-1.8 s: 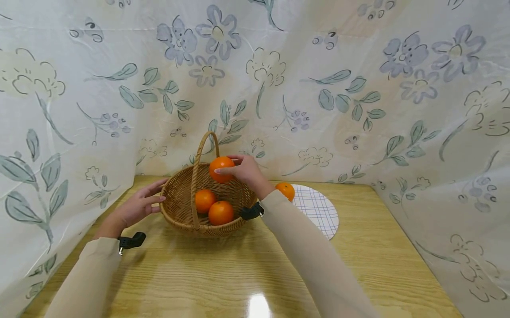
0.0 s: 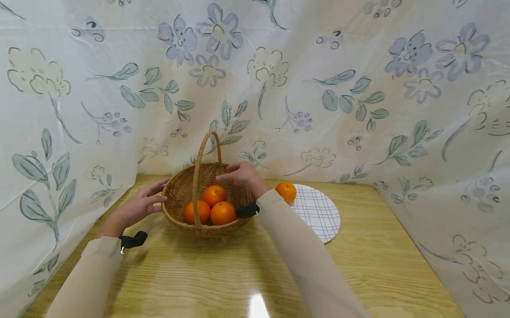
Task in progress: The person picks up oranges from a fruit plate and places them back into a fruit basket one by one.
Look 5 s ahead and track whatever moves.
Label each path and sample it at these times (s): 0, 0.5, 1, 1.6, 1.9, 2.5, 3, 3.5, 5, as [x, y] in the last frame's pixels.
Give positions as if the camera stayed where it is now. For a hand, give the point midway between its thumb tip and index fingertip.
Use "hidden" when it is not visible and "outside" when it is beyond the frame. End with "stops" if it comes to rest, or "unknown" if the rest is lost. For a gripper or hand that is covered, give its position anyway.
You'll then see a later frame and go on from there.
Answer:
right hand: [223, 174] [244, 163] [269, 172] [287, 184] [289, 186] [286, 190] [287, 191] [287, 192] [280, 189]

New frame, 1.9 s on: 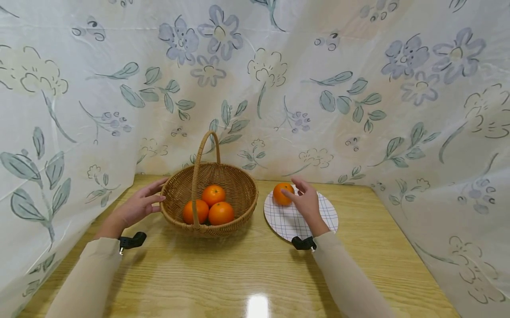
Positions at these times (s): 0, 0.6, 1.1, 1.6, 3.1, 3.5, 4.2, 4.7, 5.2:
orange: [284, 194] [284, 194] [283, 194] [285, 196] [279, 191] [269, 188] [251, 180] [238, 176] [226, 174]
right hand: [288, 184] [285, 188] [285, 190] [286, 191] [280, 187] [270, 184] [250, 175] [237, 171] [225, 169]

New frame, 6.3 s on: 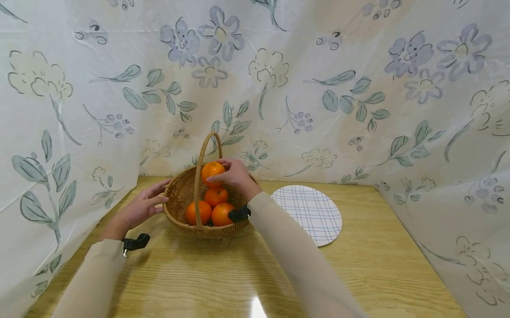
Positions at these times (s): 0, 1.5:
orange: [213, 175] [187, 196]

